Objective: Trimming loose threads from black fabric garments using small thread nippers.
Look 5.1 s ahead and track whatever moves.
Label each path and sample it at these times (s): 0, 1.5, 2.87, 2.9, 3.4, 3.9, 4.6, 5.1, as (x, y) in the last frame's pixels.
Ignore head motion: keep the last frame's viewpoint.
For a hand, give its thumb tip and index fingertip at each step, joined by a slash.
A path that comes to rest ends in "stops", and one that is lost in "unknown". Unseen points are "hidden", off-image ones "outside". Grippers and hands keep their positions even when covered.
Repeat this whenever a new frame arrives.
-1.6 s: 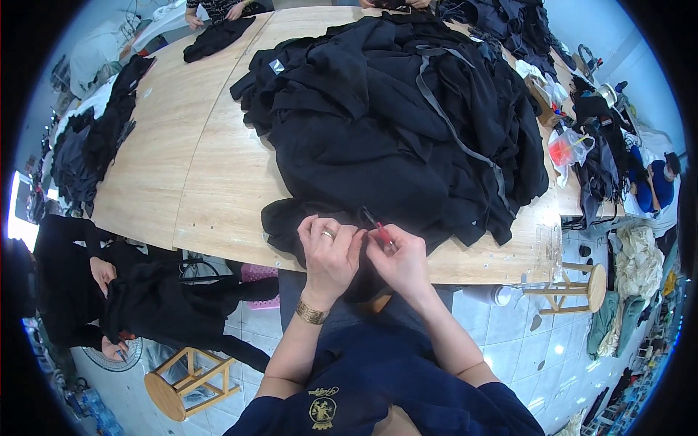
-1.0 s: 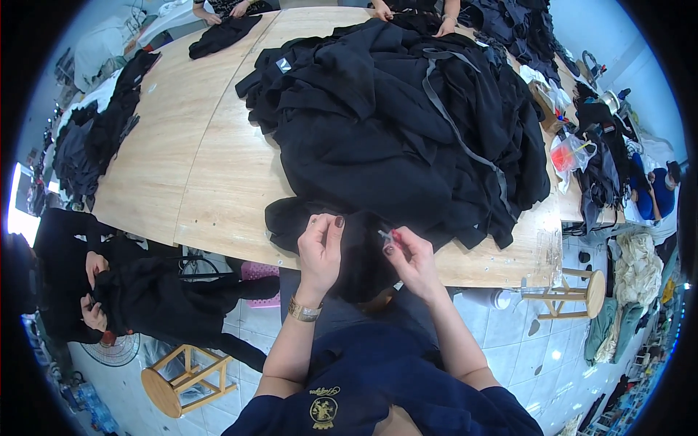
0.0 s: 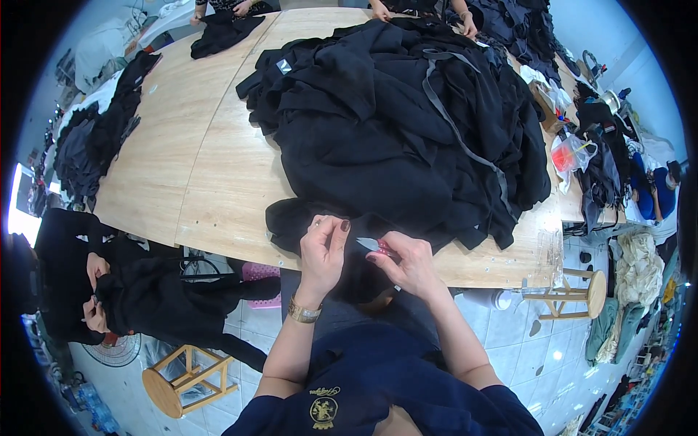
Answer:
red thread nippers: (375, 246) (412, 218) (396, 227) (400, 226) (379, 224) (378, 221) (379, 244) (378, 243)
left hand: (346, 223)/(343, 232) (347, 225)/(346, 234) (353, 228)/(350, 231) (350, 227)/(348, 230) (354, 229)/(349, 231) (359, 232)/(356, 232) (341, 221)/(342, 229) (349, 226)/(348, 232)
right hand: (367, 258)/(387, 254) (395, 213)/(396, 219) (375, 238)/(376, 239) (376, 239)/(377, 239) (366, 234)/(369, 238) (370, 231)/(374, 236) (369, 253)/(389, 251) (368, 254)/(389, 250)

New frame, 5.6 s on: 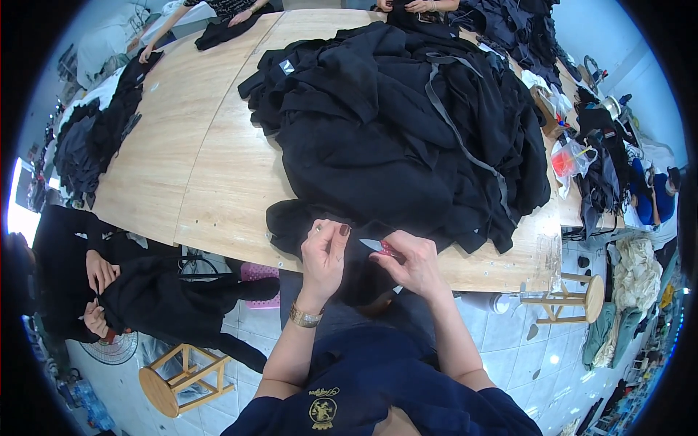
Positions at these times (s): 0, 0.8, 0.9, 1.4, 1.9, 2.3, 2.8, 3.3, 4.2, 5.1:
red thread nippers: (381, 247) (382, 244) (384, 244) (390, 229) (380, 229) (396, 225) (375, 245) (376, 242) (393, 220) (380, 230)
right hand: (371, 257)/(390, 250) (370, 258)/(387, 247) (367, 258)/(383, 247) (375, 232)/(377, 229) (372, 235)/(370, 234) (387, 229)/(388, 234) (367, 257)/(385, 246) (368, 253)/(386, 242) (381, 232)/(385, 230) (372, 240)/(370, 236)

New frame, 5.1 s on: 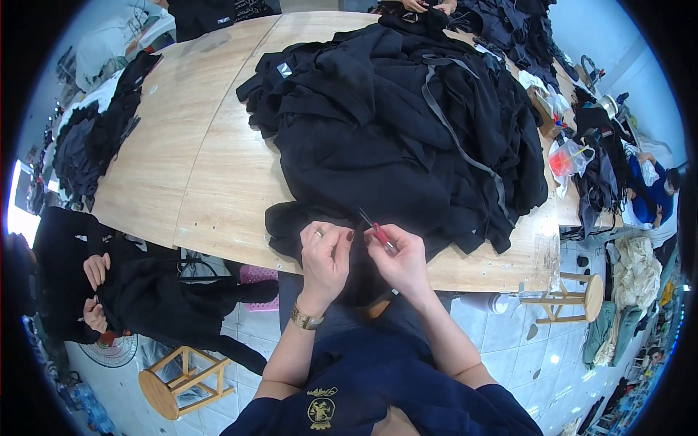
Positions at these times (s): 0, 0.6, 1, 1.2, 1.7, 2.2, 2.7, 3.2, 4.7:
red thread nippers: (377, 231) (392, 226) (368, 245) (368, 243) (367, 233) (393, 222) (429, 203) (467, 194) (414, 199)
left hand: (349, 232)/(347, 235) (334, 226)/(342, 239) (329, 223)/(340, 236) (331, 223)/(344, 234) (342, 228)/(342, 235) (329, 223)/(337, 232) (351, 259)/(326, 233) (285, 210)/(269, 217) (319, 226)/(307, 206)
right hand: (370, 241)/(367, 238) (384, 236)/(381, 240) (361, 256)/(378, 251) (361, 254)/(378, 249) (351, 247)/(367, 247) (380, 225)/(381, 231) (413, 213)/(408, 220) (451, 200)/(446, 205) (407, 202)/(397, 218)

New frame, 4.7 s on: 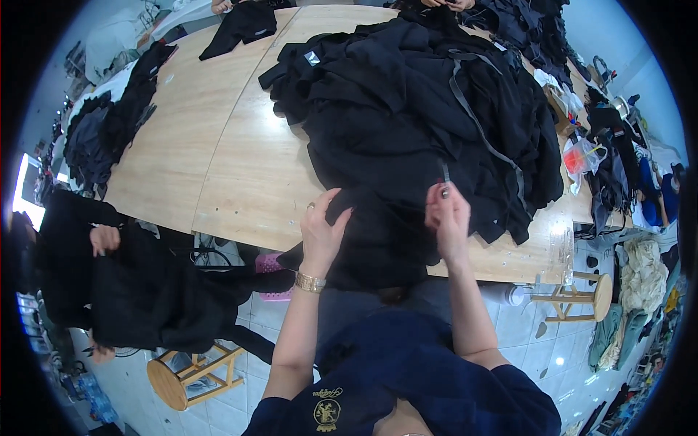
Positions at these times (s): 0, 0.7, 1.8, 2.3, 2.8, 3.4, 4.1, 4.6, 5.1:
red thread nippers: (446, 185) (376, 222) (397, 204) (393, 208) (370, 222) (360, 234) (358, 247) stops
black garment: (376, 240) (362, 255) (352, 248) (353, 250) (339, 251) (346, 257) (347, 265) stops
left hand: (348, 212)/(337, 191) (346, 225)/(340, 216) (306, 246)/(297, 245) (315, 250)/(303, 244) (305, 244)/(307, 253) (314, 234)/(312, 235) (319, 232)/(317, 229) stops
right hand: (439, 188)/(429, 204) (370, 228)/(383, 234) (390, 207)/(394, 222) (384, 211)/(390, 226) (357, 233)/(364, 238) (351, 245)/(369, 245) (359, 259)/(377, 248) stops

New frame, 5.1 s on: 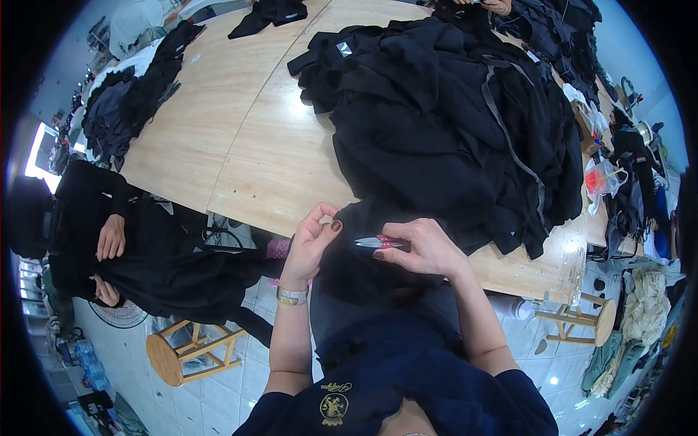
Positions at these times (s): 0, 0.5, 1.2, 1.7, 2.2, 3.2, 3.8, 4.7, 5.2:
red thread nippers: (377, 242) (375, 243) (372, 241) (380, 230) (367, 242) (396, 215) (377, 241) (387, 236) (395, 233)
left hand: (338, 224)/(337, 219) (339, 225)/(339, 219) (345, 220)/(336, 215) (344, 217)/(335, 214) (349, 211)/(343, 211) (354, 210)/(349, 209) (359, 211)/(354, 209) stops
right hand: (378, 256)/(395, 246) (376, 256)/(394, 246) (373, 252)/(393, 243) (376, 244)/(397, 237) (366, 245)/(362, 230) (388, 224)/(387, 216) (379, 242)/(376, 230) (376, 240)/(378, 228) (386, 243)/(400, 241)

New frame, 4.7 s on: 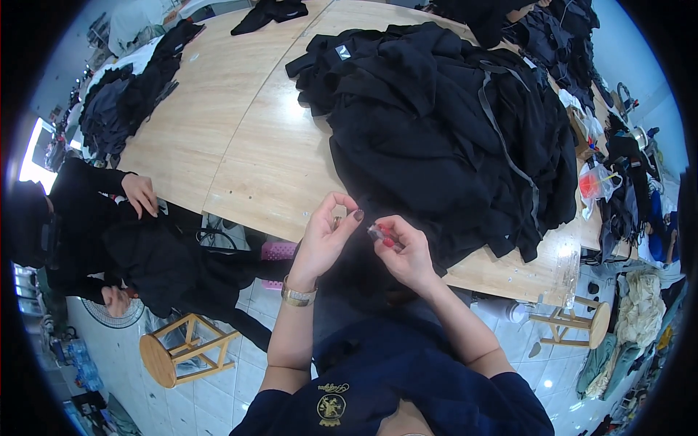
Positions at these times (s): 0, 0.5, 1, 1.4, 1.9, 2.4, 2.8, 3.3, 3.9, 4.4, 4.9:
red thread nippers: (383, 238) (391, 236) (389, 228) (399, 212) (402, 213) (475, 206) (473, 211) (456, 229) (460, 188) (400, 245) (397, 241)
black garment: (362, 261) (363, 256) (364, 258) (363, 247) (363, 250) (394, 244) (403, 243) (390, 245) (389, 246) (382, 248) (380, 251)
left hand: (359, 212)/(355, 210) (355, 212)/(351, 209) (356, 216)/(354, 211) (327, 207)/(331, 193) (333, 252)/(328, 242) (374, 269)/(366, 268) (380, 246)/(372, 230) (360, 225)/(358, 235) (354, 231)/(354, 233) (348, 227)/(354, 225) (356, 232)/(355, 235)
right hand: (372, 242)/(375, 230) (382, 245)/(396, 243) (382, 238)/(396, 237) (378, 233)/(398, 224) (371, 236)/(391, 229) (448, 209)/(457, 207) (445, 214)/(455, 212) (419, 229)/(436, 228) (424, 201)/(443, 206) (398, 259)/(419, 255) (393, 254)/(417, 252)

